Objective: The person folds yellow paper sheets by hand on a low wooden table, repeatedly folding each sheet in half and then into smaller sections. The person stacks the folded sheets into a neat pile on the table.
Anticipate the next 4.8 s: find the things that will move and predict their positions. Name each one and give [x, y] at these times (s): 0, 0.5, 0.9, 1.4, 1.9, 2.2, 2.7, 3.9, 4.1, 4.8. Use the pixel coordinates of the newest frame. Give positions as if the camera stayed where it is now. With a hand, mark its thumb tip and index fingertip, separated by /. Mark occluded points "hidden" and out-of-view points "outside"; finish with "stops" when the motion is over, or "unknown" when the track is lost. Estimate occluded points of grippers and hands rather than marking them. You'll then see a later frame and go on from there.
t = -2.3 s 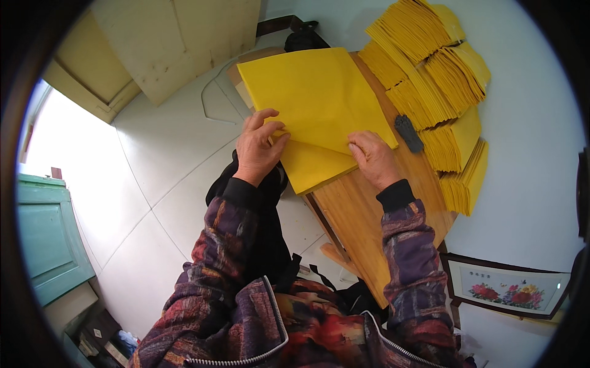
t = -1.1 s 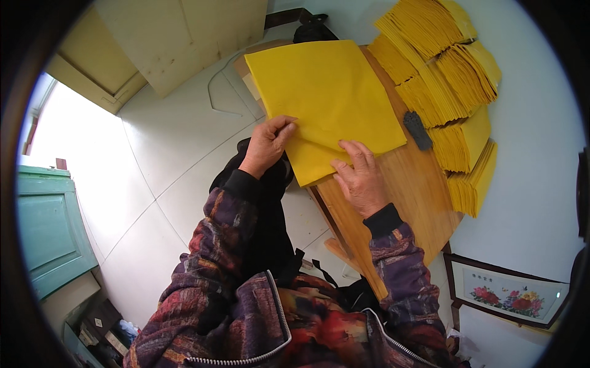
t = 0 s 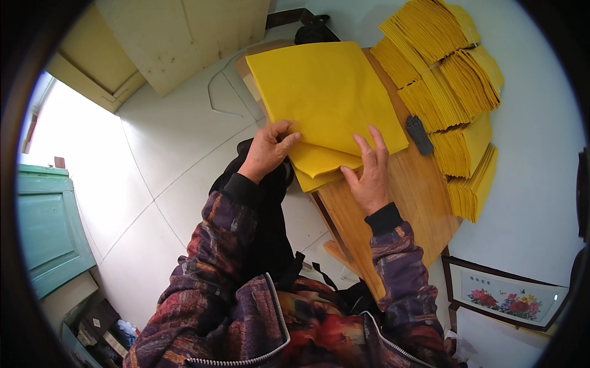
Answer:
left hand: [299, 136]/[298, 132] [298, 137]/[299, 130] [291, 152]/[301, 137] [294, 148]/[300, 143] [300, 144]/[300, 136] [301, 141]/[299, 131] [294, 142]/[293, 131] [301, 139]/[298, 136] stops
right hand: [344, 167]/[352, 146] [345, 165]/[347, 164] [344, 163]/[350, 160] [344, 161]/[348, 161] [349, 152]/[352, 152] [342, 179]/[340, 170] [391, 163]/[386, 153] [342, 172]/[343, 167] [344, 168]/[346, 164] [343, 166]/[349, 146]

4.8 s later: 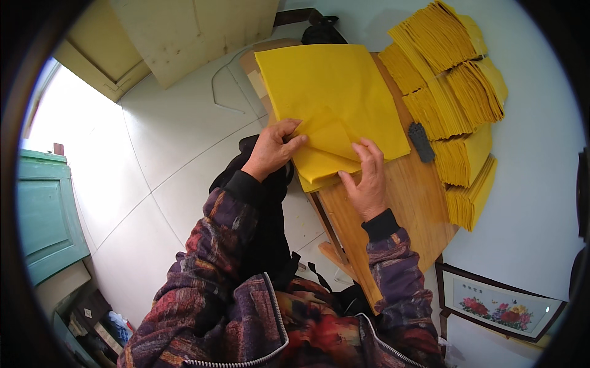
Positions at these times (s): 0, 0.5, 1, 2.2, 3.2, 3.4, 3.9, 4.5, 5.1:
right hand: [345, 169]/[352, 150] [343, 171]/[344, 168] [344, 169]/[348, 161] [344, 168]/[350, 166] [346, 168]/[347, 166] [346, 165]/[350, 165] [345, 165]/[354, 151] [344, 166]/[347, 167] [350, 171]/[353, 166]

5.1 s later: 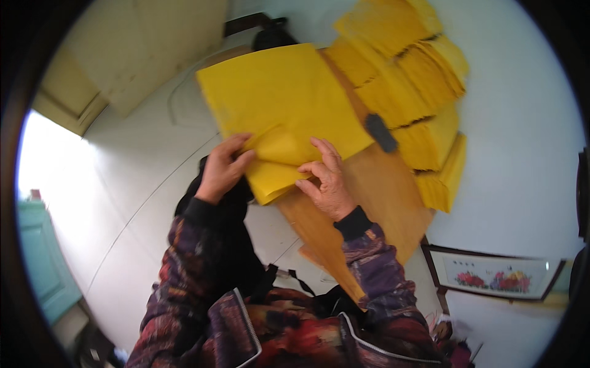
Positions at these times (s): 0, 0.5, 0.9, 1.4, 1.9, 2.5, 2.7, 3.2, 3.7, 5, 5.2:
left hand: [251, 153]/[249, 145] [250, 153]/[248, 141] [255, 151]/[254, 141] [256, 152]/[253, 150] [252, 160]/[257, 149] [256, 157]/[255, 152] [257, 153]/[256, 148] [257, 154]/[256, 151] [246, 164]/[258, 152] [242, 166]/[259, 149] [253, 161]/[260, 148]
right hand: [309, 175]/[311, 169] [384, 146]/[385, 146] [330, 182]/[330, 174] [303, 181]/[301, 175] [303, 176]/[306, 171] [305, 174]/[309, 163] [302, 190]/[302, 175] [303, 181]/[301, 176] [301, 176]/[303, 172] stops

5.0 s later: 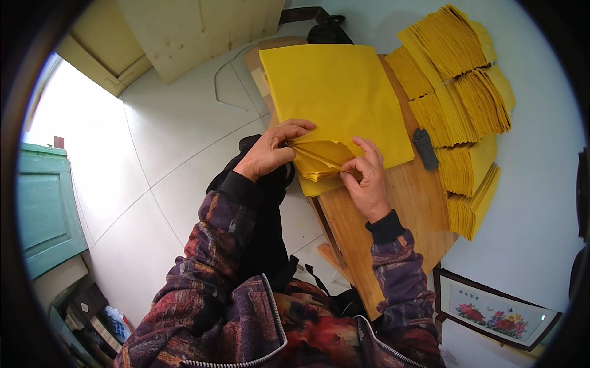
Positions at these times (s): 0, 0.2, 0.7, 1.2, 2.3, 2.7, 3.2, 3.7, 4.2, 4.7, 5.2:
left hand: [290, 154]/[309, 141] [301, 152]/[310, 140] [306, 140]/[302, 140] [306, 144]/[305, 143] [308, 143]/[302, 141] [308, 144]/[306, 143] [308, 145]/[305, 143] [298, 154]/[312, 140] [307, 141]/[302, 140] stops
right hand: [346, 173]/[350, 172] [345, 173]/[349, 168] [343, 174]/[349, 161] [344, 175]/[344, 173] [343, 173]/[344, 163] [341, 176]/[343, 174] [340, 176]/[342, 172] [341, 173]/[347, 167] [342, 171]/[345, 157] [338, 175]/[341, 173] [339, 171]/[339, 169]

